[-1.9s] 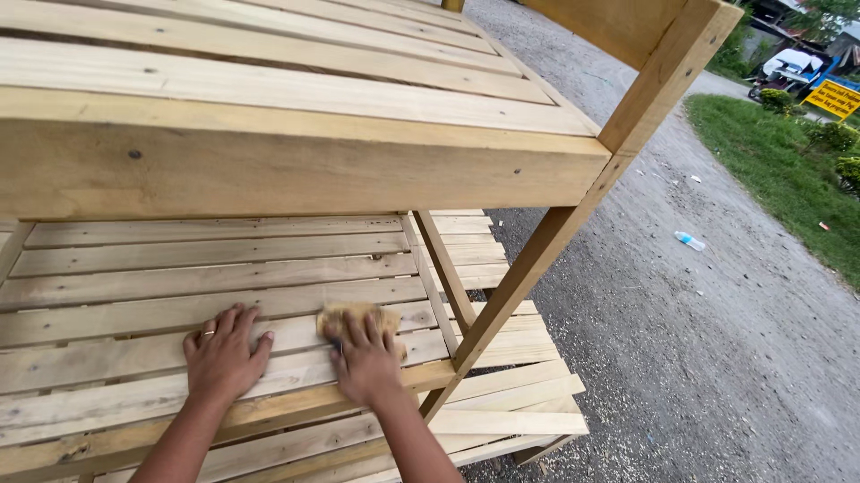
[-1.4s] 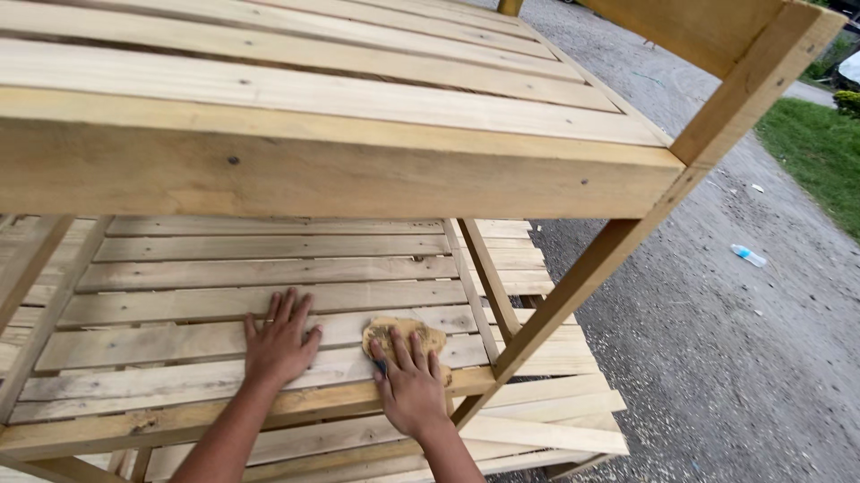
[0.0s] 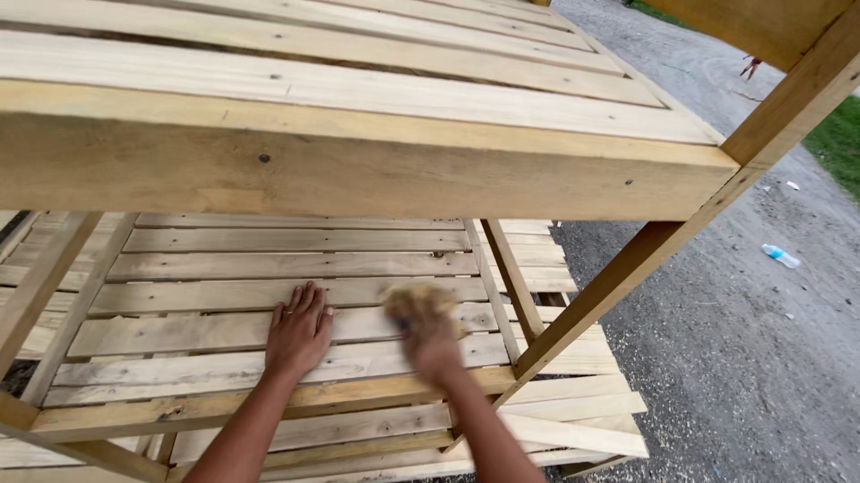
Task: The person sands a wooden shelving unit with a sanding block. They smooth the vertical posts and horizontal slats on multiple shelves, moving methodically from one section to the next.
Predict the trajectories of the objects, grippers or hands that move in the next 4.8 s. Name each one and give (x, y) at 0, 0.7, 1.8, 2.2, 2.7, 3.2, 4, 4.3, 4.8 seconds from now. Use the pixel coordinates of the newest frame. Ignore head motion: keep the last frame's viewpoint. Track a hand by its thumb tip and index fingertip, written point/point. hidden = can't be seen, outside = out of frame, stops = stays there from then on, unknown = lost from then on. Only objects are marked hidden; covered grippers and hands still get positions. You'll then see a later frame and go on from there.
worn sandpaper sheet, tan back and dark grit: (422, 311) (429, 315) (452, 365) (461, 362) (459, 348) (453, 378) (458, 367) (457, 368) (463, 346)
left hand: (328, 309)/(317, 285) (330, 307)/(319, 282) (387, 349)/(374, 314) stops
right hand: (401, 328)/(398, 296) (405, 343)/(403, 303) (412, 382)/(429, 343) (416, 369)/(441, 336) (410, 371)/(443, 338) (402, 382)/(445, 342) (405, 372)/(445, 337) (401, 378)/(441, 338) (418, 368)/(444, 335)

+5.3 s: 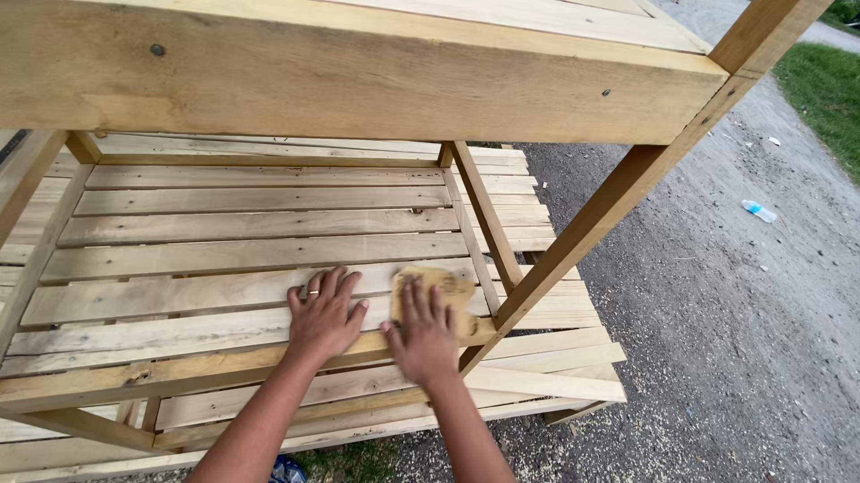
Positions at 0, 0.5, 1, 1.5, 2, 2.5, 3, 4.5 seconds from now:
worn sandpaper sheet, tan back and dark grit: (433, 298) (386, 302) (345, 306) (280, 318) (343, 289) (445, 289) (377, 283) (448, 275)
left hand: (364, 301)/(352, 272) (349, 288)/(346, 263) (246, 297)/(243, 270) (191, 298)/(183, 273) (154, 306)/(132, 280) (174, 298)/(157, 276) (175, 292)/(171, 274) (182, 296)/(175, 276)
right hand: (384, 323)/(408, 283) (348, 333)/(357, 297) (305, 335)/(312, 292) (239, 354)/(240, 319) (301, 301)/(328, 262) (414, 278)/(441, 257) (342, 297)/(355, 259) (417, 266)/(442, 243)

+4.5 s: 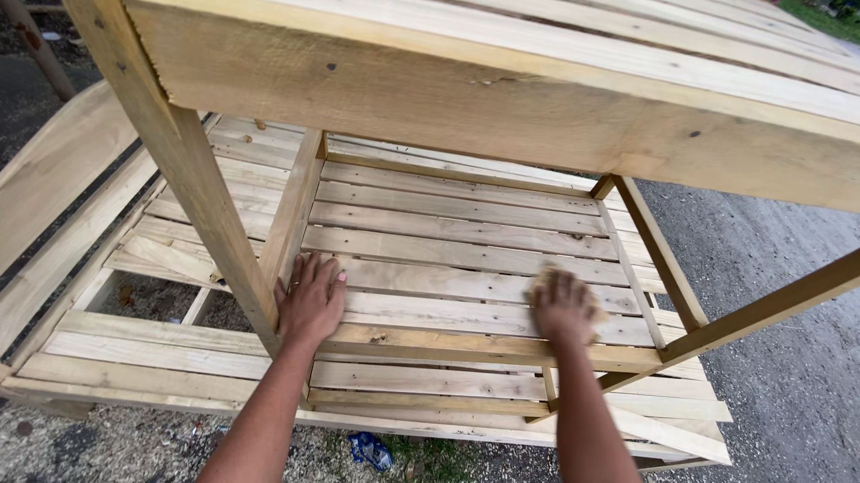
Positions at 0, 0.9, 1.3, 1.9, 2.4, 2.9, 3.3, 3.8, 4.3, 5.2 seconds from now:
worn sandpaper sheet, tan back and dark grit: (564, 299) (511, 293) (391, 297) (376, 296) (520, 289) (449, 317) (398, 305) (373, 300) (368, 297) (359, 299)
left hand: (343, 277)/(333, 258) (354, 279)/(344, 270) (341, 270)/(341, 263) (337, 268)/(329, 250) (342, 280)/(332, 252) (348, 286)/(351, 266) (357, 284)/(364, 268) (337, 280)/(341, 265) (321, 270)/(334, 263) (322, 290)/(320, 272)
right hand: (536, 285)/(559, 267) (474, 285)/(491, 258) (359, 321)/(358, 288) (339, 319)/(343, 284) (485, 277)/(502, 252) (414, 340)/(412, 302) (375, 335)/(365, 302) (342, 333)/(336, 302) (338, 328)/(328, 296) (340, 327)/(326, 303)

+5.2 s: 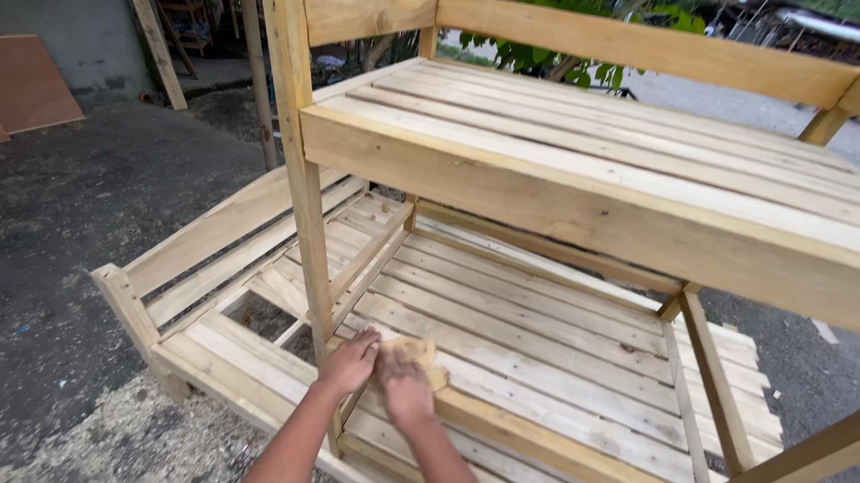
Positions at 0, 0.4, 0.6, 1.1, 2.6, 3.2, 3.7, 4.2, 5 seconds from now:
worn sandpaper sheet, tan back and dark grit: (411, 361) (443, 380) (419, 368) (405, 356) (353, 238) (349, 234) (355, 235) (351, 282) (339, 247)
left hand: (381, 340)/(386, 326) (381, 341)/(383, 327) (377, 335)/(381, 328) (374, 341)/(380, 324) (312, 252)/(322, 238) (310, 248)/(319, 232) (316, 255)/(323, 238) (317, 263)/(322, 245) (329, 275)/(333, 257)
right hand: (388, 381)/(382, 355) (416, 394)/(415, 366) (398, 385)/(396, 359) (378, 377)/(371, 350) (341, 221)/(360, 223) (343, 203)/(349, 199) (347, 185)/(356, 187) (339, 258)/(347, 250) (334, 209)/(344, 211)

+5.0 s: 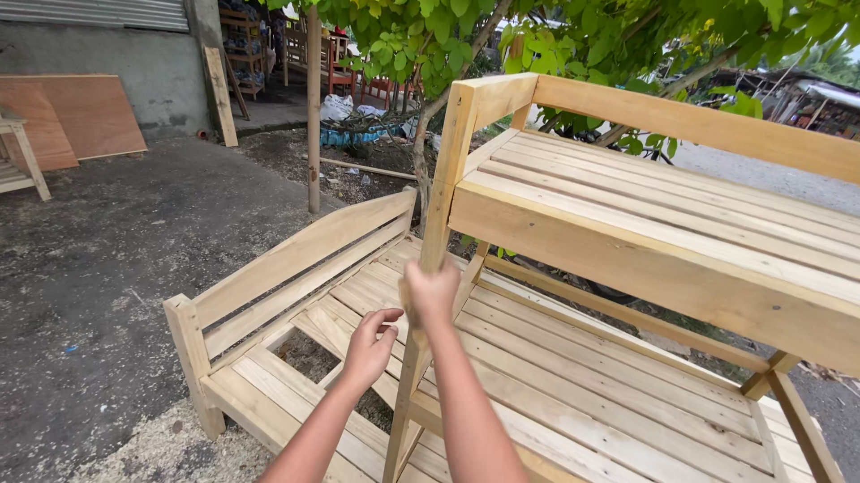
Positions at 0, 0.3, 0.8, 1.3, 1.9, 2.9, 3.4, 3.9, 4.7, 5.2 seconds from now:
worn sandpaper sheet, tan back and dark grit: (413, 295) (409, 338) (445, 327) (372, 317) (383, 286) (432, 250) (425, 309) (425, 353) (437, 310) (429, 340)
left hand: (399, 322)/(403, 304) (388, 336)/(394, 319) (392, 318)/(397, 301) (381, 310)/(389, 303) (393, 265)/(407, 263) (416, 213)/(431, 228) (397, 274)/(419, 295) (420, 319)/(417, 311) (426, 287)/(423, 270) (421, 313)/(422, 300)
right hand: (412, 258)/(420, 261) (404, 316)/(414, 309) (464, 311)/(454, 311) (402, 304)/(399, 309) (456, 295)/(456, 298) (425, 382)/(418, 340) (423, 380)/(420, 339) (452, 335)/(445, 318) (454, 322)/(450, 304) (463, 343)/(467, 319)

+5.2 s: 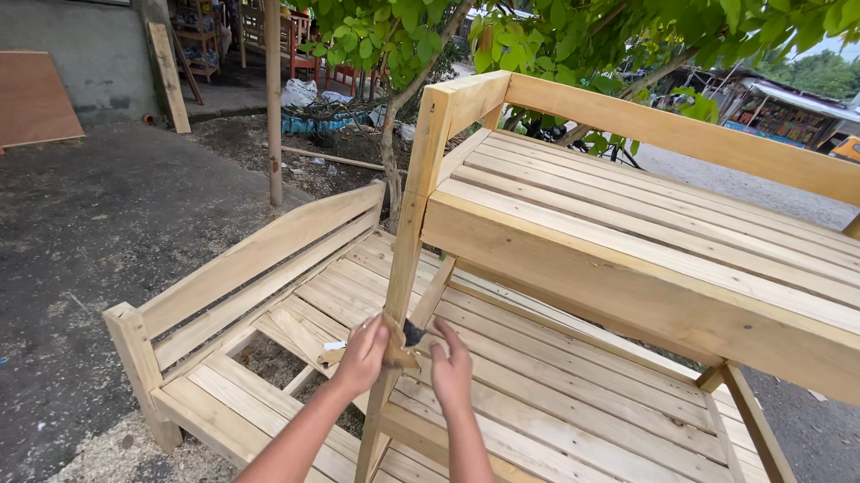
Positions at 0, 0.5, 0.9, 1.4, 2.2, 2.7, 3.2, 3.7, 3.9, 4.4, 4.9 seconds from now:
worn sandpaper sheet, tan back and dark grit: (399, 345) (401, 336) (411, 264) (398, 323) (406, 263) (412, 266) (414, 278) (393, 353) (381, 354) (425, 371) (405, 339)
left hand: (391, 318)/(392, 303) (388, 315)/(385, 303) (396, 243)/(401, 232) (387, 293)/(386, 277) (390, 244)/(392, 232) (395, 248)/(401, 243) (395, 259)/(396, 248) (384, 339)/(389, 332) (365, 332)/(376, 339) (401, 364)/(409, 358) (385, 287)/(395, 278)
right hand: (434, 345)/(438, 320) (421, 361)/(422, 338) (424, 351)/(426, 328) (428, 365)/(435, 332) (427, 356)/(435, 329) (423, 350)/(429, 322) (427, 355)/(432, 329) (424, 371)/(431, 341) (427, 370)/(434, 345) (444, 372)/(423, 363) (402, 341)/(400, 326)

